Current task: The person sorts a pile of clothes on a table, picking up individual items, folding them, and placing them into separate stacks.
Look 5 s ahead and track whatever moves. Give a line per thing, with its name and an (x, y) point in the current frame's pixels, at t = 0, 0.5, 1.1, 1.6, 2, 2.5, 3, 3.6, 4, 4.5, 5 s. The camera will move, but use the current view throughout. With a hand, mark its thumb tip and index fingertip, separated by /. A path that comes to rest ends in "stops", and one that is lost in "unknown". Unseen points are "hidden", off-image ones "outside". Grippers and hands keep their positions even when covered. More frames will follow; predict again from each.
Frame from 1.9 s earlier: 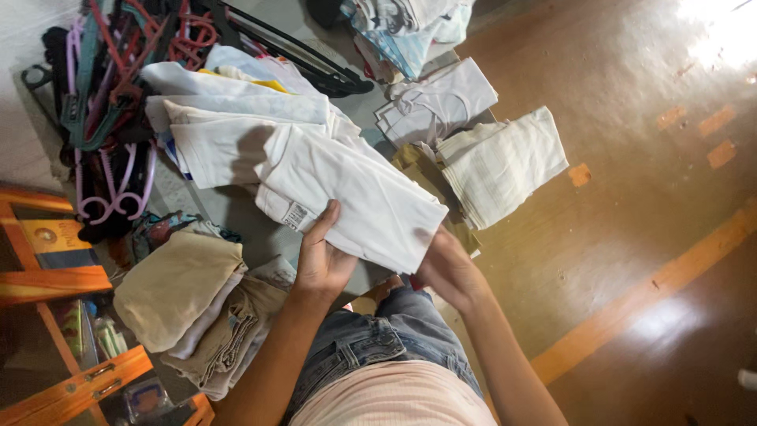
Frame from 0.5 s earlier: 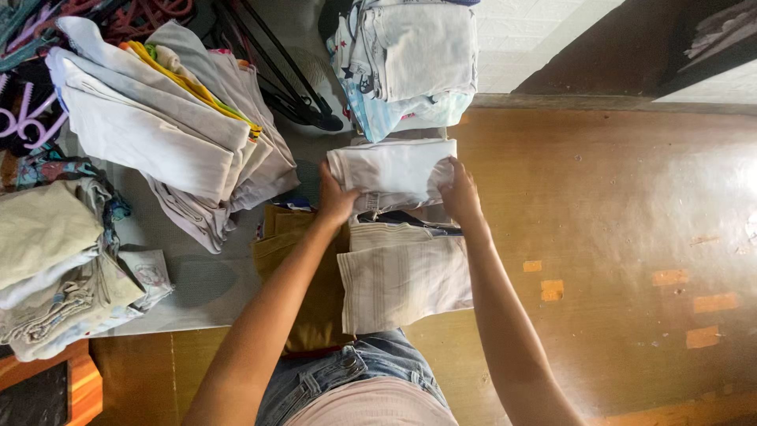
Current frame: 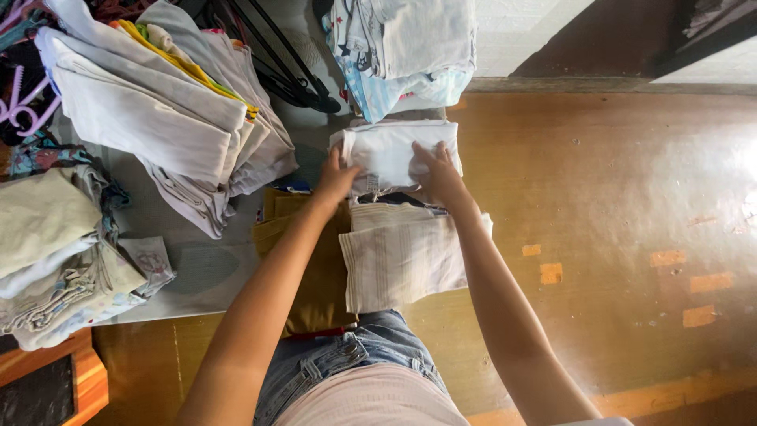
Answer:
white tank top with red logo: (142, 125) (142, 125) (142, 125) (142, 125) (142, 125) (144, 139) (10, 148) (62, 254) (202, 226) (345, 234) (355, 196)
folded pale blue clothes: (160, 77) (160, 77) (160, 77) (160, 77) (160, 77) (160, 87) (45, 119) (78, 202) (205, 185) (409, 197) (275, 171)
left hand: (363, 166)/(347, 139) (303, 201)/(309, 183) (142, 261)/(150, 242) (118, 233)/(130, 215) (158, 231)/(170, 217) (145, 231)/(167, 214) (35, 189)/(120, 186) (18, 209)/(116, 181) (119, 175)/(198, 158) (286, 203)/(338, 200) (303, 197)/(281, 170)
right hand: (415, 185)/(416, 146) (380, 180)/(373, 163) (209, 233)/(240, 201) (189, 214)/(219, 197) (169, 237)/(201, 216) (205, 151)/(257, 139) (94, 229)/(73, 198) (106, 300)/(95, 285) (292, 266)/(305, 231) (407, 241)/(394, 198) (413, 194)/(413, 170)

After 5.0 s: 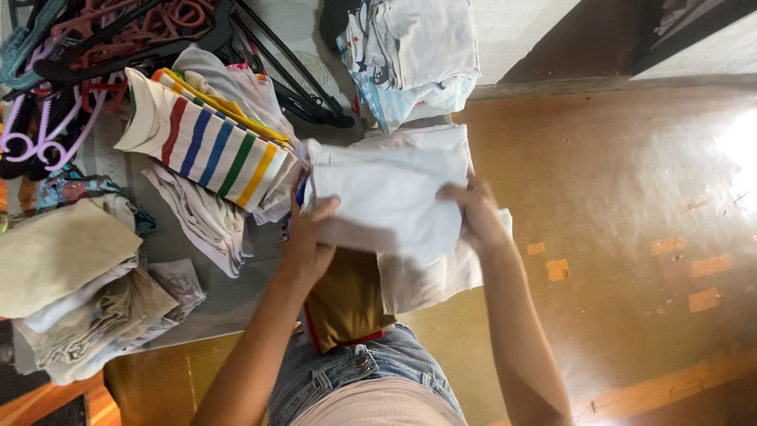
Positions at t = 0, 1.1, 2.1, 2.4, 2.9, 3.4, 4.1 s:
white tank top with red logo: (388, 201) (418, 154) (414, 153) (340, 207) (328, 243) (333, 280) (331, 272)
folded pale blue clothes: (310, 183) (364, 157) (407, 154) stops
left hand: (333, 207)/(307, 184) (361, 197)/(361, 175) (329, 209)/(332, 197) (300, 190)/(343, 194) (301, 222)/(330, 220) (323, 277)/(328, 249) (287, 289)/(282, 269)
right hand: (441, 195)/(437, 173) (404, 196)/(417, 143) (449, 146)/(444, 138) (365, 247)/(353, 221) (331, 286)/(331, 275) (333, 283)/(349, 257) (305, 279)/(319, 243)

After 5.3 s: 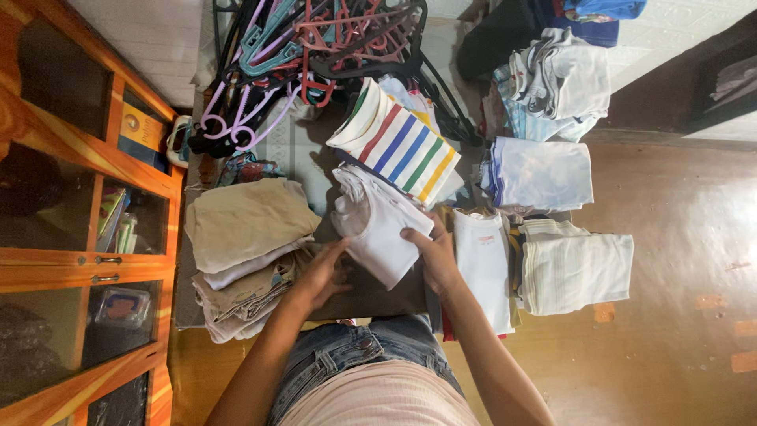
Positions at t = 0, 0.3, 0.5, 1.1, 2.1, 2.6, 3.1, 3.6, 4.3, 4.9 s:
bundle of folded white undershirts: (378, 225) (363, 233) (360, 233) (342, 233) (327, 237) (419, 257) (552, 234) (572, 166) (542, 175) (553, 171)
left hand: (342, 245)/(342, 243) (351, 244)/(361, 250) (352, 248)/(362, 250) (326, 251)/(346, 252) (322, 258)/(327, 240) (364, 215)/(336, 203) (518, 243)/(496, 217) (552, 167)/(519, 130) (507, 174)/(490, 156) (415, 217)/(410, 206)
right hand: (405, 235)/(412, 215) (386, 253)/(401, 224) (389, 262)/(392, 231) (341, 293)/(341, 272) (338, 312)/(328, 254) (457, 265)/(450, 225) (608, 228)/(597, 211) (616, 164)/(622, 152) (568, 188)/(566, 170) (447, 222)/(439, 211)

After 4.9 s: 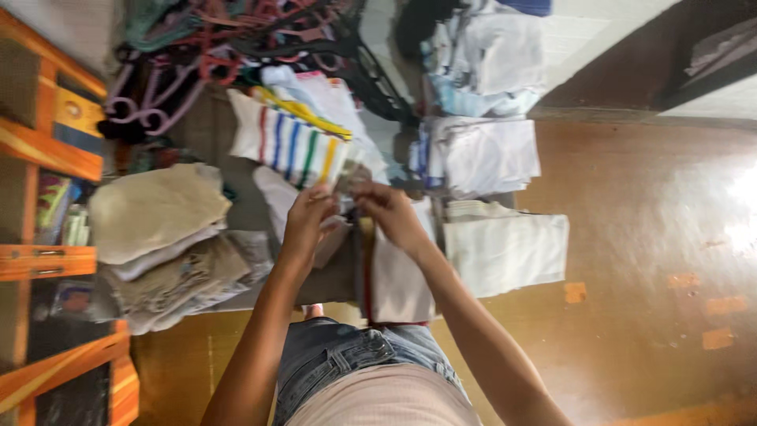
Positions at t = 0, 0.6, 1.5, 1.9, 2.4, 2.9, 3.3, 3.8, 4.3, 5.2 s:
loosely folded white garment: (282, 201) (275, 214) (273, 261) (267, 254) (361, 220) (462, 219) (483, 179) (490, 145) (481, 152) (488, 150)
left hand: (327, 200)/(327, 189) (264, 252)/(271, 244) (251, 235)/(291, 250) (259, 269)/(278, 265) (339, 230)/(357, 207) (430, 215)/(465, 197) (445, 177)/(442, 159) (449, 142)/(443, 143) (446, 169)/(440, 167) (313, 225)/(312, 214)
right hand: (364, 205)/(356, 194) (291, 236)/(306, 212) (256, 326)/(234, 298) (263, 328)/(229, 290) (430, 247)/(454, 217) (532, 247)/(488, 234) (544, 186)/(541, 177) (542, 146)/(551, 129) (533, 157)/(541, 143) (347, 184)/(357, 161)

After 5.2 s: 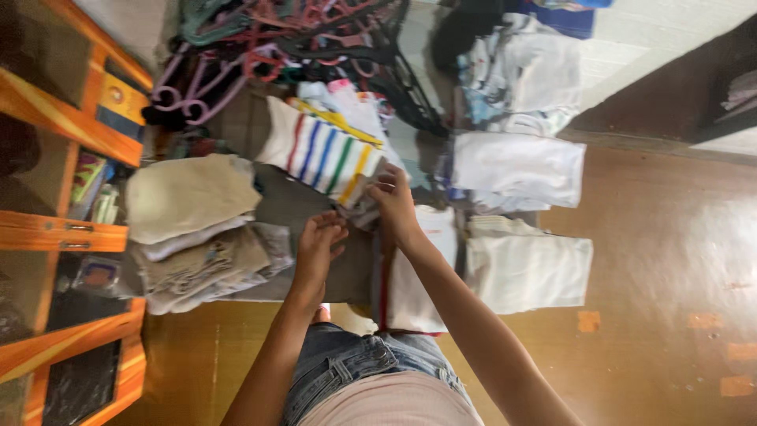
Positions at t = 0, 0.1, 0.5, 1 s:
bundle of rainbow-striped and yellow clothes: (322, 151) (322, 151) (308, 158) (268, 207)
left hand: (335, 227)/(335, 216) (314, 235)/(315, 223) (258, 234)/(263, 222) (238, 193)/(286, 206)
right hand: (372, 190)/(383, 169) (359, 186)/(377, 166) (341, 176)/(358, 172) (278, 256)/(280, 239)

